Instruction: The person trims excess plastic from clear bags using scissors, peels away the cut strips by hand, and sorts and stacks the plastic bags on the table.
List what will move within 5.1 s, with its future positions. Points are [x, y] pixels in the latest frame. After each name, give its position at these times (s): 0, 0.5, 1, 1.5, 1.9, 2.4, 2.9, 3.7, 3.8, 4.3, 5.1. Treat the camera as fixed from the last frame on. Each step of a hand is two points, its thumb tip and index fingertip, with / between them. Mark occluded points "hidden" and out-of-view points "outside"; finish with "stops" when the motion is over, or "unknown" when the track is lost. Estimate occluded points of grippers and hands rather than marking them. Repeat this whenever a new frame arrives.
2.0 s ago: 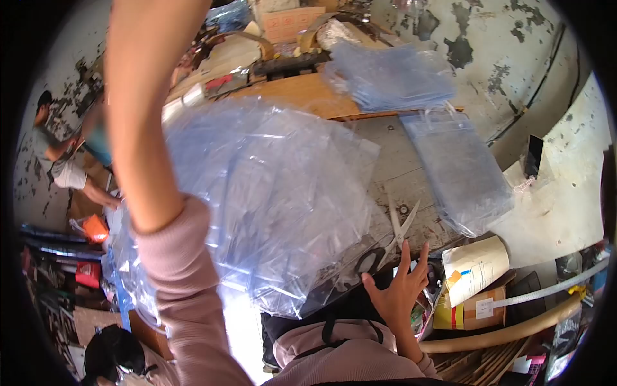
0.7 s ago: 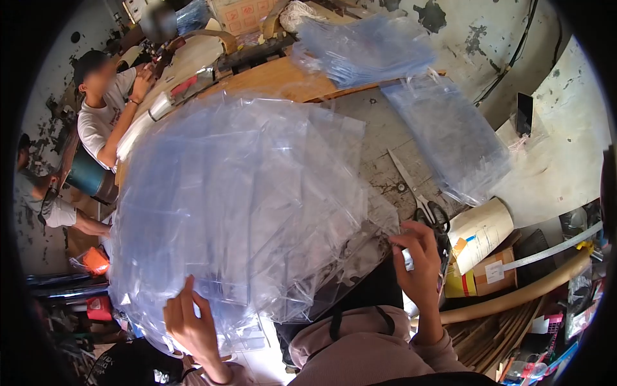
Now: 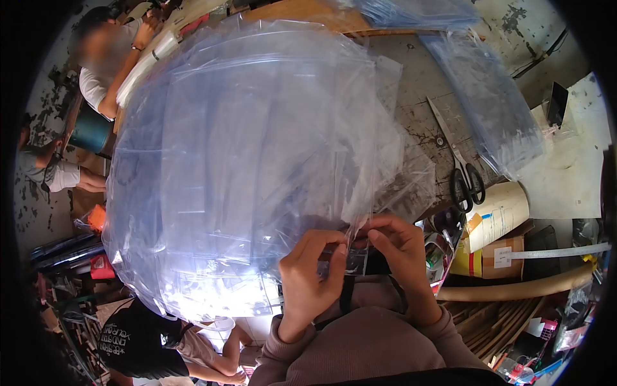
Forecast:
clear plastic bag: [270, 154] [285, 149] [287, 153] [350, 154] [354, 159] [385, 163] [386, 164] [380, 164] [382, 164] [385, 168] [371, 199]
thin clear plastic strip: hidden hidden hidden hidden hidden [360, 247] [391, 230] [383, 243] [383, 243] hidden hidden
left hand: [338, 249]/[341, 234] [327, 244]/[324, 225] [327, 244]/[327, 227] [312, 261]/[284, 233] [299, 254]/[269, 229] [370, 287]/[358, 253] [340, 255]/[353, 256] [316, 268]/[319, 257] [315, 267]/[320, 256] [306, 266]/[310, 253] [243, 292]/[233, 275]
right hand: [371, 233]/[363, 224] [375, 230]/[365, 226] [377, 229]/[365, 226] [453, 200]/[449, 188] [409, 232]/[421, 199] [363, 275]/[363, 246] [395, 223]/[388, 233] [387, 227]/[374, 236] [387, 228]/[374, 237] [376, 244]/[358, 244] [452, 157]/[447, 122]

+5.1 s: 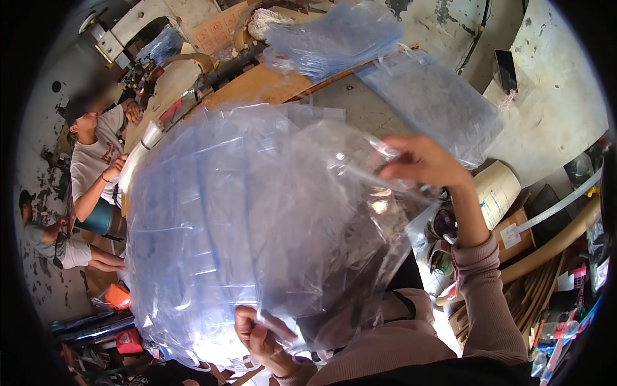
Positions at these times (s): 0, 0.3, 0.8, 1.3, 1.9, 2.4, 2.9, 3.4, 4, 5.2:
clear plastic bag: [337, 232] [452, 148] [438, 109] [432, 106] stops
clear plastic bag: hidden [220, 233] [220, 233] [220, 233] [220, 233] [214, 242] [244, 248] [247, 227] [241, 229] [228, 221]
left hand: [256, 325]/[246, 312] [206, 320]/[194, 302] [246, 296]/[226, 284] [245, 288]/[221, 274] [205, 266]/[193, 258] [213, 269]/[197, 259] [348, 286]/[340, 271] [299, 300]/[274, 291] [324, 292]/[304, 281] [344, 286]/[326, 285]
right hand: [387, 178]/[379, 150] [517, 118]/[512, 114] [504, 132]/[505, 132] [488, 123]/[505, 128] [514, 187]/[514, 178] [495, 178]/[488, 166] [360, 273]/[354, 257] [358, 276]/[349, 254] [352, 301]/[343, 265] [346, 246]/[341, 239]

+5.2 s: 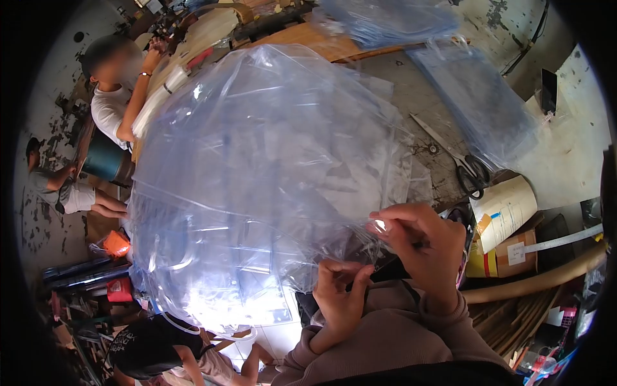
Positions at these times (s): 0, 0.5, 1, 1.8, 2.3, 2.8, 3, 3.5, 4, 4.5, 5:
black-handled scissors: [456, 158] [456, 158] [456, 158] [456, 158] [456, 158] [456, 158] [453, 153] [453, 170] [460, 191] [438, 246] [405, 244]
clear plastic bag: [255, 174] [258, 168] [77, 247] [277, 156] [287, 156] [291, 154] [289, 155] [286, 160] [286, 164] [285, 159] [285, 159]
left hand: [369, 266]/[349, 262] [339, 269]/[325, 271] [221, 323]/[221, 321] [374, 234]/[366, 197] [385, 252]/[381, 218] [382, 250]/[383, 221] [382, 249]/[384, 222] [383, 254]/[382, 231] [380, 264]/[372, 239] [381, 256]/[371, 233] [381, 257]/[372, 237]
right hand: [388, 224]/[385, 214] [351, 243]/[349, 225] outside [385, 235]/[386, 224] [394, 223]/[389, 215] [439, 188]/[437, 175] [459, 173]/[461, 150] [455, 199]/[463, 175] [454, 214]/[467, 185] [417, 256]/[433, 224] [398, 270]/[414, 249]

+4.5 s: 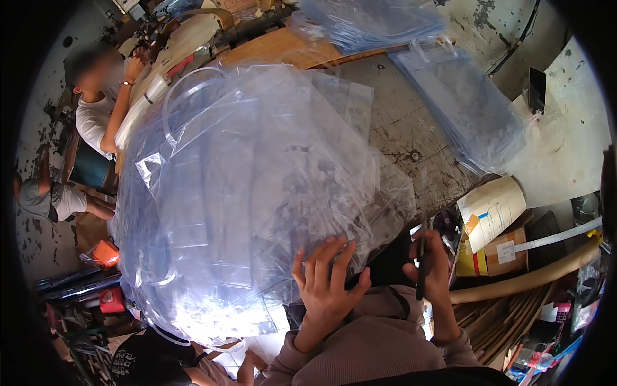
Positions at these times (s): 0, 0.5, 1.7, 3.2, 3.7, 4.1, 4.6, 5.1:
black-handled scissors: [421, 256] [387, 255] [395, 257] [402, 263] [401, 267] [407, 263] [411, 257] [412, 255]
clear plastic bag: [260, 174] [260, 173] [264, 176] [267, 167] [279, 161] [287, 165] [284, 168] [281, 170]
left hand: [361, 270]/[350, 248] [362, 270]/[351, 251] [361, 270]/[368, 253] [378, 224]/[382, 209] [377, 215]/[379, 206] [379, 204]/[386, 196] [379, 192]/[388, 183] [375, 185]/[397, 164]
right hand: [399, 268]/[415, 235] [381, 281]/[396, 260] [385, 291]/[389, 269] [421, 292]/[387, 282] [405, 295]/[394, 278] [402, 297]/[399, 275] [392, 291]/[408, 260] [391, 285]/[412, 254]

